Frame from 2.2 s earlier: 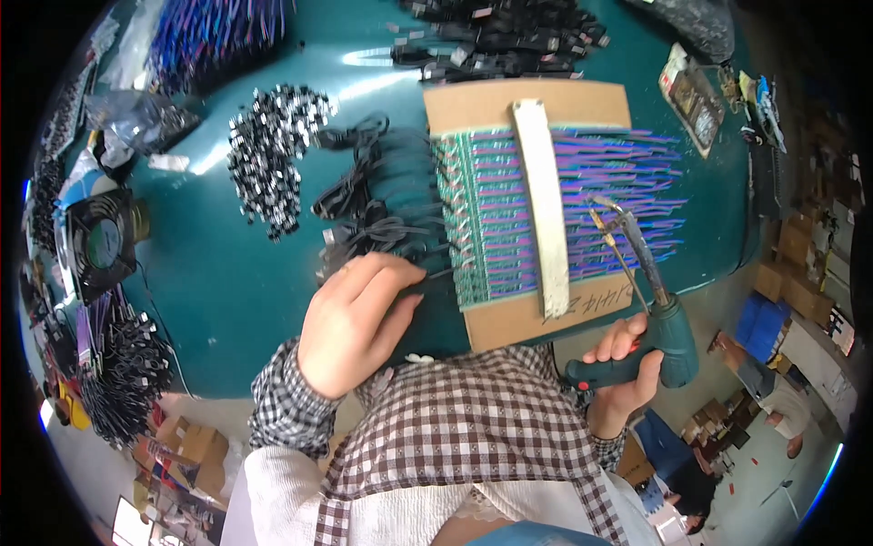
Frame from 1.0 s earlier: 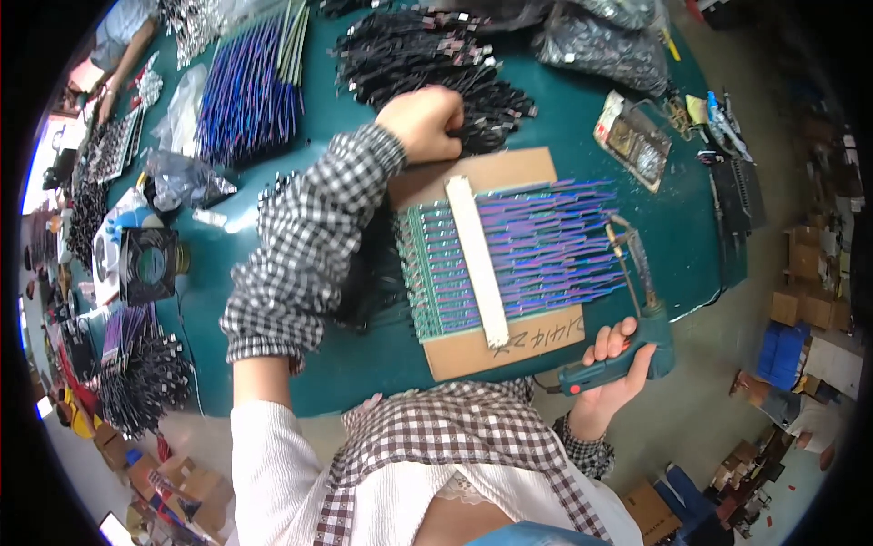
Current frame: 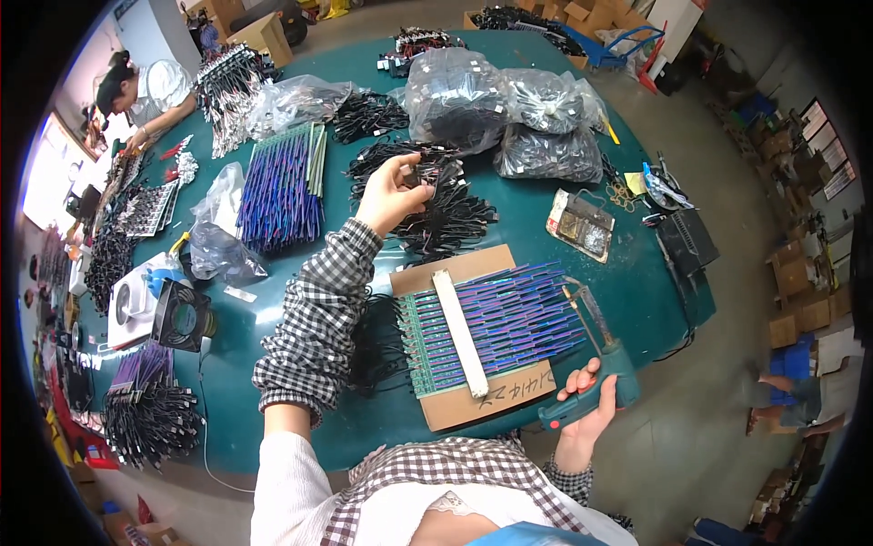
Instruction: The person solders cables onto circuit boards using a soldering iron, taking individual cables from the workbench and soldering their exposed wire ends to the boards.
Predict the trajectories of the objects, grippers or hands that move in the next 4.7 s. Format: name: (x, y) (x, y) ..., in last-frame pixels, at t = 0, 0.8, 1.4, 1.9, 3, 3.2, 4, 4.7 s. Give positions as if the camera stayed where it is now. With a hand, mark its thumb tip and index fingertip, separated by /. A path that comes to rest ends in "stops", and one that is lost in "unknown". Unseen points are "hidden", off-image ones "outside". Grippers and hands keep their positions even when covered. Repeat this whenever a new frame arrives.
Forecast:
green soldering gun: (615, 363) (625, 368) (634, 372) (628, 366) (513, 334) (516, 344) (519, 356) (494, 375)
black USB cable: (428, 175) (434, 204) (495, 329) (510, 351) (449, 380) (447, 385) (441, 388) (415, 420)
black USB cable: (434, 175) (438, 204) (503, 328) (514, 347) (464, 356) stops
black USB cable: (439, 175) (442, 207) (511, 331) (517, 343) hidden hidden hidden (507, 334)
left hand: (432, 190)/(425, 165) (420, 187)/(418, 180) (475, 336)/(469, 313) (492, 354)/(501, 334) (446, 386)/(450, 374) (445, 382)/(453, 385) (443, 385)/(440, 379) (438, 420)/(433, 412)
right hand: (618, 375)/(592, 366) (627, 377)/(602, 367) (637, 385)/(612, 372) (630, 379)/(602, 368) (470, 367)/(479, 347) (468, 381)/(476, 353) (457, 383)/(476, 368) (450, 407)/(455, 393)

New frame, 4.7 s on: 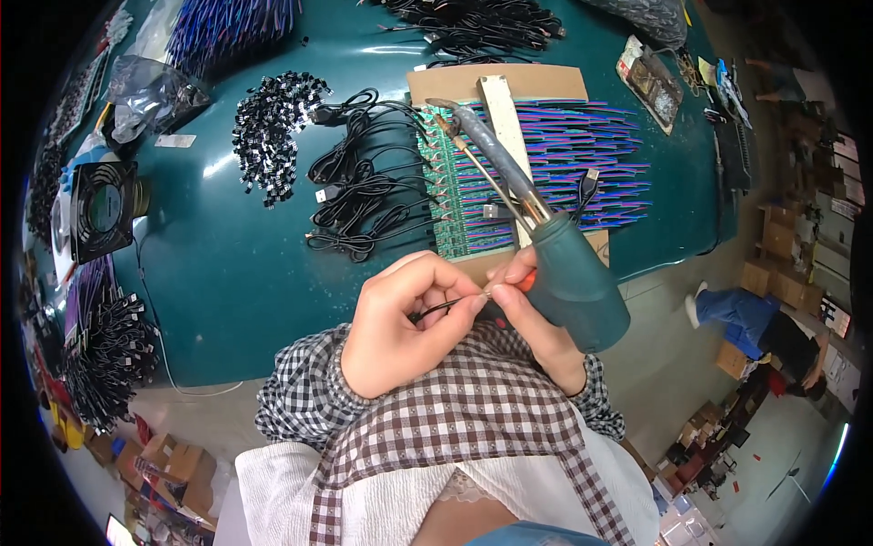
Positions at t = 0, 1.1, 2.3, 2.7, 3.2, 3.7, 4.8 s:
green soldering gun: (563, 251) (577, 223) (575, 334) (566, 336) (560, 335) (568, 336) (569, 336)
black USB cable: (439, 307) (415, 241) (331, 240) (328, 238) (327, 238) (327, 238) (336, 231)
left hand: (473, 306)/(466, 295) (438, 242)/(430, 234) (436, 237)/(431, 231) (434, 237)/(430, 229) (433, 235)/(428, 229) (433, 235)/(428, 229) (438, 246)/(431, 236)
right hand: (492, 288)/(502, 270) (571, 263)/(532, 229) (538, 365)/(544, 330) (520, 369)/(529, 347) (514, 368)/(524, 352) (519, 369)/(530, 345) (525, 369)/(536, 341)

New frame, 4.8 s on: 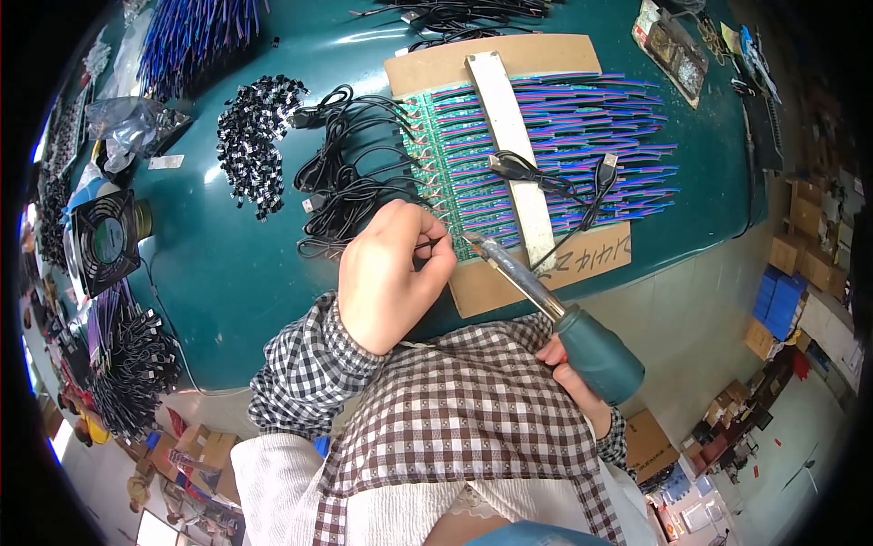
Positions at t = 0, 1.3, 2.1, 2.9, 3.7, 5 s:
green soldering gun: (585, 336) (582, 337) (704, 293) (681, 262) (640, 275) (614, 338)
black USB cable: (528, 172) (528, 172) (549, 185) (489, 345) (531, 333) (425, 245)
left hand: (439, 245)/(430, 237) (439, 245)/(430, 236) (525, 203)/(546, 180) (519, 310)/(531, 296) (510, 340)/(519, 314) (439, 244)/(430, 242)
right hand: (538, 371)/(550, 340) (532, 372)/(545, 348) (703, 322)/(668, 283) (617, 274)/(650, 241) (554, 299)/(584, 267) (564, 367)/(577, 328)

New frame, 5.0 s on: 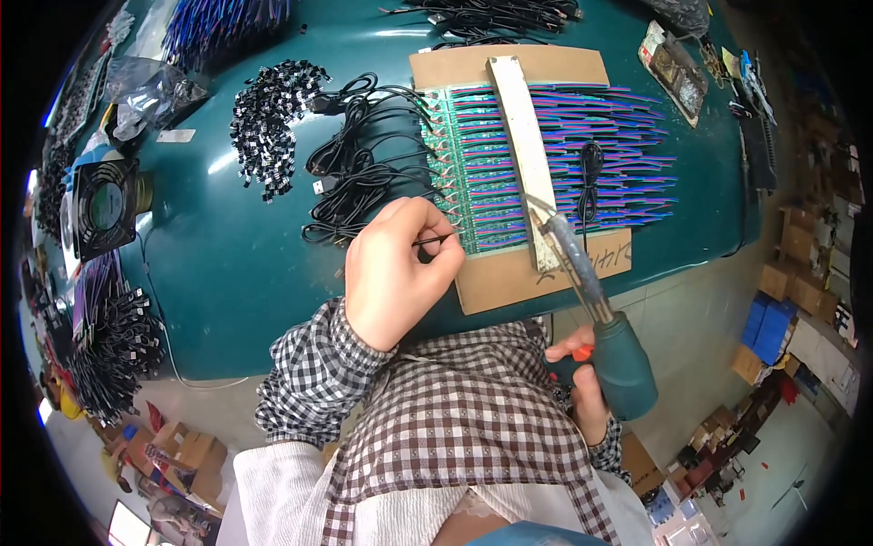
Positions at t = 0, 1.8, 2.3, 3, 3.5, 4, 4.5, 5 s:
green soldering gun: (615, 341) (587, 354) (593, 349) (580, 351) (574, 349) (577, 351) (609, 344) (684, 323)
black USB cable: (431, 240) hidden (420, 260) (424, 258) (424, 259) (425, 259) (420, 256) (371, 245)
right hand: (565, 370)/(577, 332) (532, 383)/(544, 363) (547, 379)/(555, 343) (531, 382)/(542, 364) (526, 379)/(537, 365) (526, 380)/(537, 367) (565, 375)/(564, 357) (674, 346)/(652, 314)

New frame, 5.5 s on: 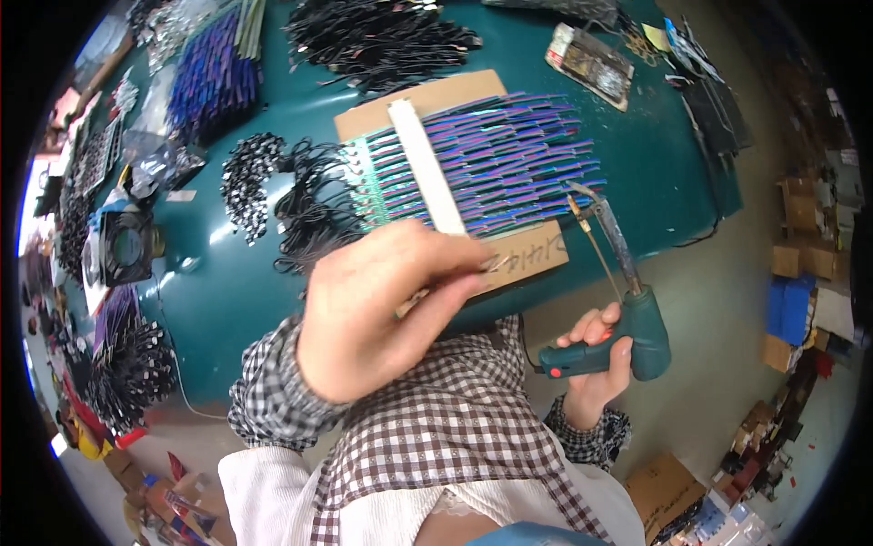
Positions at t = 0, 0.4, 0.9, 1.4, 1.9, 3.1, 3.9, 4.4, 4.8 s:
green soldering gun: (640, 317) (553, 313) (528, 330) (517, 344) (519, 346) (516, 347) (513, 338) stops
black USB cable: (426, 291) (357, 282) (373, 271) (377, 269) (377, 269) (378, 269) (357, 285) (354, 292) (375, 281)
left hand: (458, 276)/(472, 253) (379, 275)/(375, 271) (384, 268)/(380, 262) (387, 268)/(381, 261) (387, 271)/(383, 261) (388, 270)/(381, 260) (376, 277)/(375, 266) (379, 278)/(381, 269) (389, 277)/(383, 272)
right hand: (630, 342)/(605, 312) (576, 349)/(550, 319) (535, 374)/(519, 350) (495, 390)/(504, 368) (494, 393)/(505, 372) (489, 396)/(503, 368) (494, 386)/(501, 359) stops

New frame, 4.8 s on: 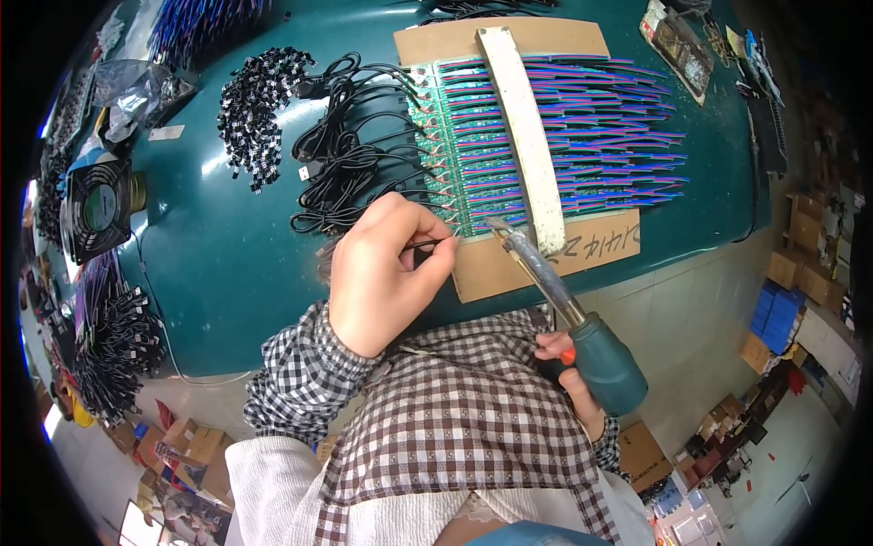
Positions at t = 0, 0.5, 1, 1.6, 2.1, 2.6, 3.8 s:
green soldering gun: (596, 341) (587, 347) (582, 348) (576, 347) (593, 349) (720, 272) (748, 144)
left hand: (441, 245)/(435, 239) (443, 242)/(434, 236) (445, 242)/(436, 237) (444, 243)/(434, 237) (445, 242)/(435, 237) (428, 247)/(419, 231) (418, 140)/(392, 87)
right hand: (546, 374)/(554, 338) (538, 377)/(546, 353) (532, 377)/(543, 360) (528, 377)/(541, 351) (541, 377)/(546, 359) (699, 274)/(668, 250) (646, 136)/(659, 124)

